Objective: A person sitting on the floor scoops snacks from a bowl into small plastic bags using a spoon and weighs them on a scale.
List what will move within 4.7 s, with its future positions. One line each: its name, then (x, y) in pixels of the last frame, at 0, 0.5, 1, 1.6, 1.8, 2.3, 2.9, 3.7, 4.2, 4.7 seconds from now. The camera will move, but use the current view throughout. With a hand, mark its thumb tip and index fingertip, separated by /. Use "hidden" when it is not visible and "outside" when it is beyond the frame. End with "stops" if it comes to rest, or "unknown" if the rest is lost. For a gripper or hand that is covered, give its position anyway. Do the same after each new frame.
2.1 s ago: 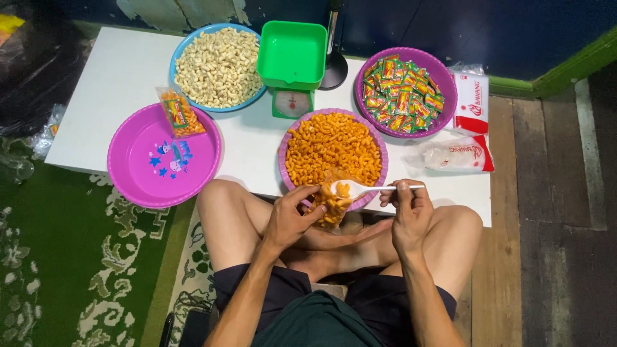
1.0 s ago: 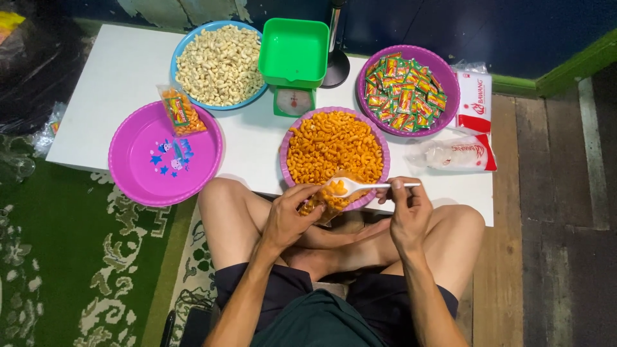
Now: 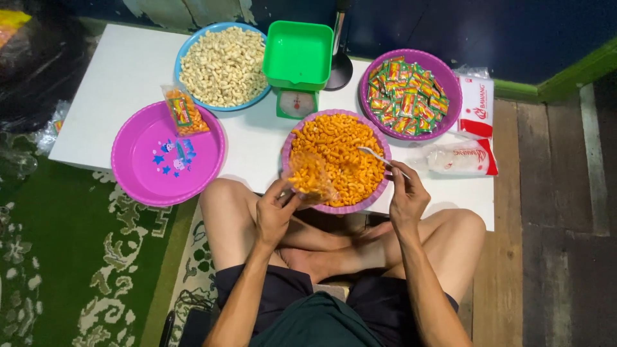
white plastic spoon: (382, 160) (363, 166) (361, 160) stops
small clear plastic bag of orange snacks: (310, 179) (307, 176) (307, 96) (298, 42) (297, 52) (301, 59) stops
left hand: (306, 194)/(298, 174) (304, 194)/(293, 171) (296, 110)/(289, 89) (286, 30)/(281, 28) (282, 39)/(283, 24) (278, 32)/(281, 25) (284, 38)/(281, 35) (258, 84)/(254, 83) (278, 187)/(284, 184) (281, 182)/(281, 188)
right hand: (396, 168)/(393, 161) (364, 191)/(364, 173) (318, 76)/(322, 78) (310, 17)/(304, 19) (319, 24)/(309, 28) (317, 38)/(316, 36) (321, 41)/(319, 37) (339, 77)/(340, 81) (389, 186)/(384, 174) (389, 194)/(385, 192)

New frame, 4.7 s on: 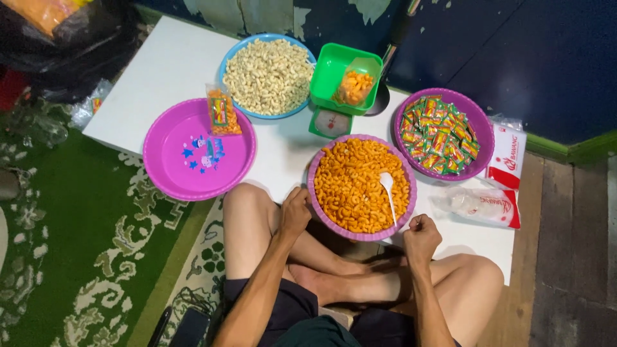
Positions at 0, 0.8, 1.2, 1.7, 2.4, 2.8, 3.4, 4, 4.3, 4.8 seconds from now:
small clear plastic bag of orange snacks: (356, 84) (356, 84) (356, 84) (356, 84) (353, 85) (361, 83) (353, 85) (361, 78) (375, 118) (364, 183)
left hand: (308, 199)/(308, 204) (338, 78)/(328, 67) (321, 75)/(327, 73) (325, 76)/(325, 79) (322, 79)/(339, 63) (342, 63)/(345, 54) (358, 62)/(344, 62) (360, 58)/(358, 58) (382, 94)/(382, 92) (360, 185)/(366, 188)
right hand: (412, 231)/(410, 229) (394, 78)/(394, 80) (396, 84)/(390, 74) (397, 79)/(397, 81) (390, 81)/(391, 63) (395, 58)/(395, 64) (385, 62)/(383, 66) (395, 67)/(399, 57) (462, 78)/(460, 77) (430, 144)/(445, 145)

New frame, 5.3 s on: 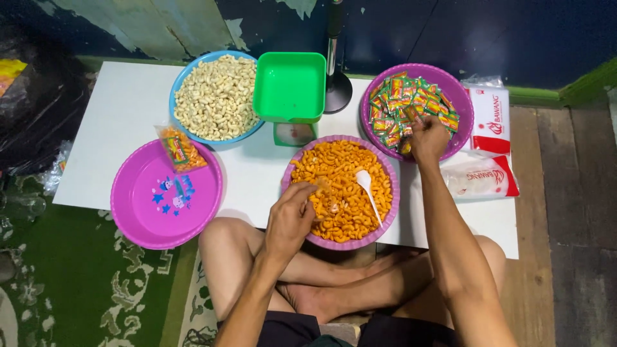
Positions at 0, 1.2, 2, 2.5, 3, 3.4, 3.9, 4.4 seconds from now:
small clear plastic bag of orange snacks: (326, 200) (335, 238) (340, 237) (340, 239) (334, 242) (335, 249) (347, 246) (346, 251)
green and orange seasoning sachet: (406, 146) (340, 256) (341, 253) (343, 253) (337, 251) (339, 258) (357, 250) (352, 263)
left hand: (310, 204)/(317, 189) (324, 234)/(335, 211) (329, 236)/(338, 210) (330, 236)/(336, 209) (326, 236)/(334, 213) (325, 239)/(333, 219) (342, 281)/(340, 234) (338, 269)/(334, 229)
right hand: (415, 124)/(421, 123) (362, 257)/(346, 248) (357, 250)/(348, 243) (346, 262)/(350, 245) (351, 256)/(348, 247) (362, 260)/(349, 256) (381, 247)/(376, 231) (375, 264)/(368, 253)

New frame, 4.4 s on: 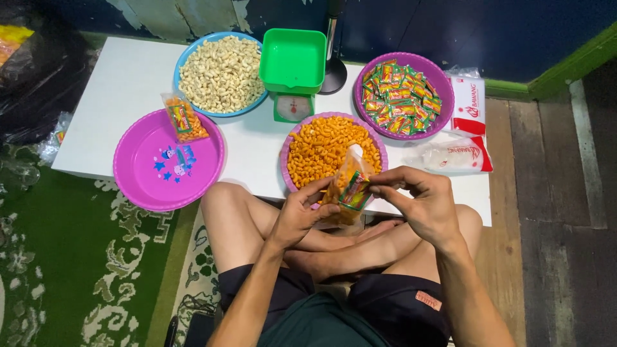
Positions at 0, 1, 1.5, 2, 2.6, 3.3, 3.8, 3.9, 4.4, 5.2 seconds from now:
small clear plastic bag of orange snacks: (348, 188) (342, 187) (341, 188) (340, 189) (341, 190) (338, 190) (339, 190) (339, 190) (341, 199) (340, 193)
green and orange seasoning sachet: (355, 191) (356, 193) (353, 197) (357, 193) (351, 197) (348, 199) (348, 202) (347, 203) (350, 210) (346, 207)
left hand: (339, 209)/(335, 176) (340, 212)/(335, 177) (337, 210)/(333, 176) (336, 213)/(332, 177) (337, 211)/(333, 177) (335, 210)/(331, 176) (338, 217)/(334, 180) (336, 217)/(334, 180) (348, 219)/(343, 181) (337, 209)/(335, 181)
right hand: (375, 191)/(369, 180) (365, 199)/(365, 182) (366, 196)/(360, 189) (376, 190)/(369, 179) (372, 183)/(361, 179) (359, 196)/(364, 190) (365, 195)/(356, 201) (366, 194)/(357, 199) (356, 193)/(351, 197) (360, 186)/(359, 198)

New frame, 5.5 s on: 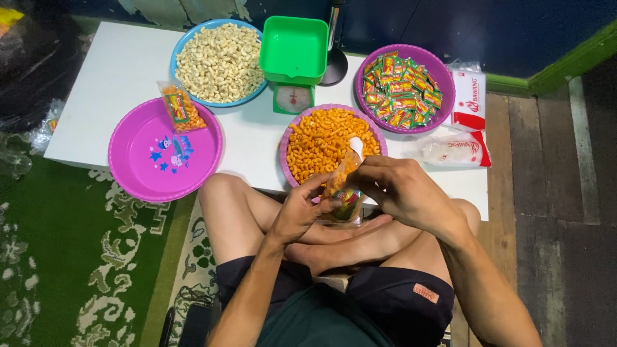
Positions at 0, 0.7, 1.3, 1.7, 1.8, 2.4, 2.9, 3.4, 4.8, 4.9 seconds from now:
small clear plastic bag of orange snacks: (344, 186) (342, 186) (330, 175) (335, 170) (336, 171) (340, 176) (344, 178) (343, 175) (350, 172) (348, 172)
green and orange seasoning sachet: (348, 202) (347, 199) (328, 184) (329, 179) (331, 180) (335, 183) (340, 177) (336, 177) (344, 178) (345, 179)
left hand: (339, 201)/(339, 174) (341, 205)/(337, 175) (324, 189)/(322, 169) (335, 180)/(314, 142) (336, 178)/(319, 142) (331, 169)/(331, 167) (337, 159)/(333, 157) (335, 156)/(331, 161) (341, 169)/(338, 167) (342, 169)/(339, 169)
right hand: (360, 182)/(358, 189) (360, 183)/(355, 186) (354, 191)/(368, 140) (341, 197)/(351, 165) (341, 196)/(351, 165) (349, 194)/(353, 166) (343, 203)/(348, 168) (336, 202)/(354, 162) (354, 188)/(360, 157) (354, 188)/(357, 156)

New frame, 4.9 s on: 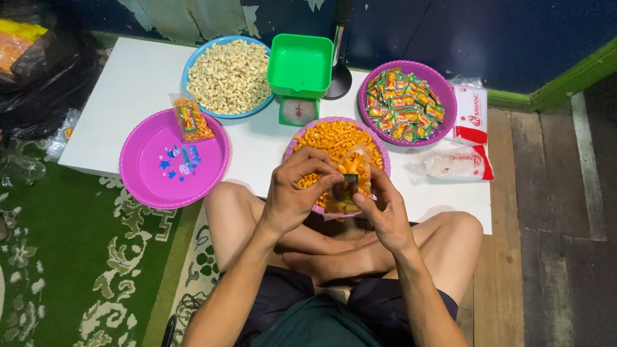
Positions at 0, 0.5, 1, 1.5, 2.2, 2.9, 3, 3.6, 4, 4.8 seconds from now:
small clear plastic bag of orange snacks: (348, 181) (349, 182) (351, 180) (352, 180) (346, 182) (348, 181) (350, 181) (335, 188) (347, 176) (356, 171)
green and orange seasoning sachet: (345, 188) (349, 193) (350, 193) (348, 194) (344, 190) (344, 190) (345, 189) (334, 191) (351, 187) (363, 182)
left hand: (341, 178)/(338, 179) (345, 184)/(341, 180) (346, 184)/(341, 185) (346, 182)/(340, 178) (343, 181)/(343, 175) (339, 182)/(337, 178) (338, 181)/(335, 177) (336, 178)/(331, 170) (336, 194)/(334, 164) (344, 201)/(339, 163)
right hand: (353, 197)/(357, 166) (355, 197)/(357, 167) (356, 196)/(359, 168) (356, 200)/(361, 169) (360, 175)/(357, 163) (366, 172)/(368, 174) (374, 166)/(373, 168) (351, 183)/(344, 176) (365, 172)/(362, 167) (384, 167)/(383, 162)

